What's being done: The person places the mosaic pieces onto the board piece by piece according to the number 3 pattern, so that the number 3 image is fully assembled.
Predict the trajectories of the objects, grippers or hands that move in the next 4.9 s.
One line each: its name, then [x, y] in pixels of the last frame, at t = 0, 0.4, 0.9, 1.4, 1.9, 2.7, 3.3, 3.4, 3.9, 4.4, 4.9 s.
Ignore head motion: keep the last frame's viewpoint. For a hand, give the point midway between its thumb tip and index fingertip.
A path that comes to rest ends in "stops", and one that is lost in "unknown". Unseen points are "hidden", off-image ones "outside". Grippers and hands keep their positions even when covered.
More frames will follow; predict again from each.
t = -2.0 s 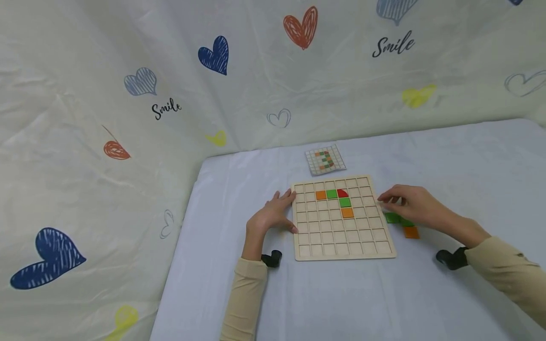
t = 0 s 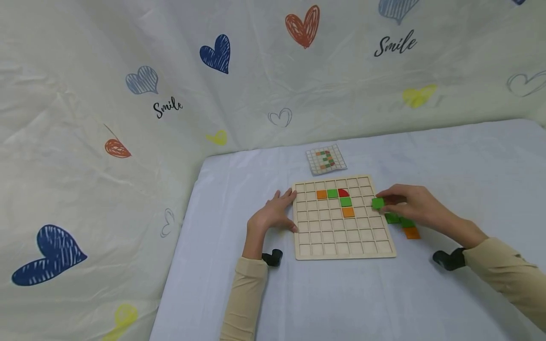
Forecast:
green square mosaic tile: [378, 204] [368, 204] [355, 206] [342, 209] [336, 212] stops
right hand: [387, 205] [377, 206] [364, 207] [350, 211] [344, 213] [350, 212] [378, 211] [382, 211] [398, 215] stops

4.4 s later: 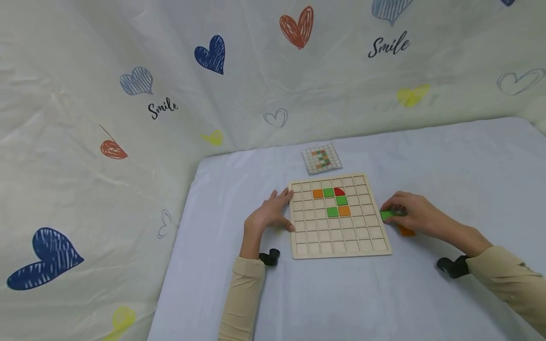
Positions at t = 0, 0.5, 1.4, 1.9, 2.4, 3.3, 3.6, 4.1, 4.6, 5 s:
green square mosaic tile: [387, 215] [387, 216] [367, 209] [357, 211] [350, 216] [346, 221] stops
right hand: [392, 218] [391, 214] [378, 212] [367, 213] [360, 218] [354, 224] [354, 223] [373, 219] [391, 218] [403, 218]

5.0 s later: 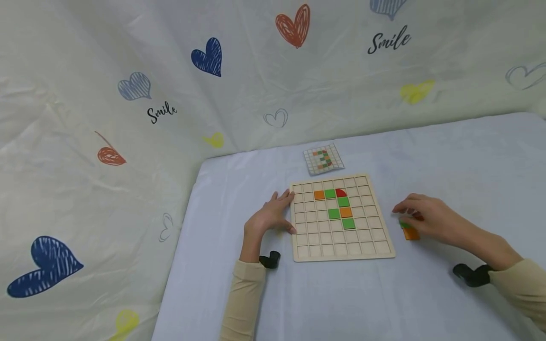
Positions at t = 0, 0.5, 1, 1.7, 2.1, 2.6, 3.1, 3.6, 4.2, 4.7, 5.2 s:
red quarter-circle mosaic tile: [421, 216] [421, 216] [421, 214] [403, 209] [386, 215] [369, 223] [357, 231] [352, 233] stops
right hand: [406, 220] [423, 219] [424, 217] [409, 216] [395, 217] [377, 224] [366, 230] [358, 237] [358, 237] [376, 232] [400, 227]

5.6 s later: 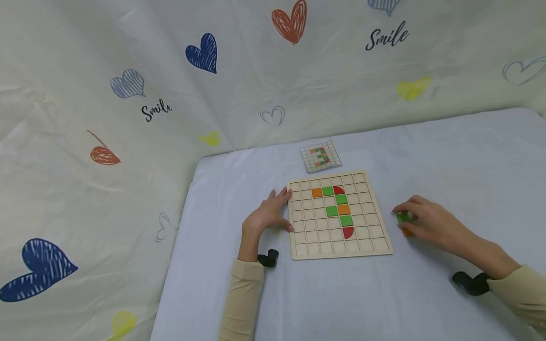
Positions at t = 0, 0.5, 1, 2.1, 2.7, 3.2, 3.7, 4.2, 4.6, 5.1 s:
green square mosaic tile: [404, 218] [403, 217] [400, 216] [367, 219] [347, 224] [336, 233] stops
right hand: [405, 222] [406, 221] [401, 220] [375, 222] [357, 229] [345, 235] [344, 236] [360, 233] [380, 235] [400, 235]

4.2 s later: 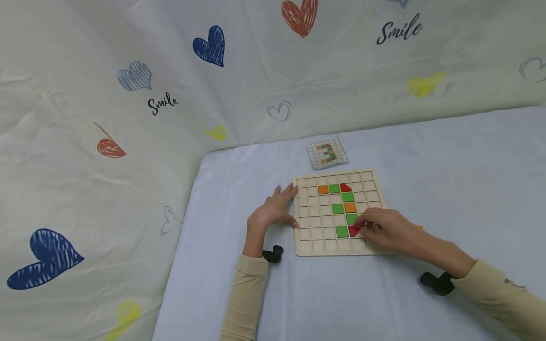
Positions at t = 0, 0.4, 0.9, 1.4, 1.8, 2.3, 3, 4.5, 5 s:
orange square mosaic tile: [418, 228] [418, 228] [418, 228] [416, 231] [417, 231] [413, 226] [384, 222] [337, 230] [329, 232]
right hand: [366, 232] [387, 234] [407, 234] [425, 235] [423, 234] [414, 231] [391, 226] [343, 234] [336, 235]

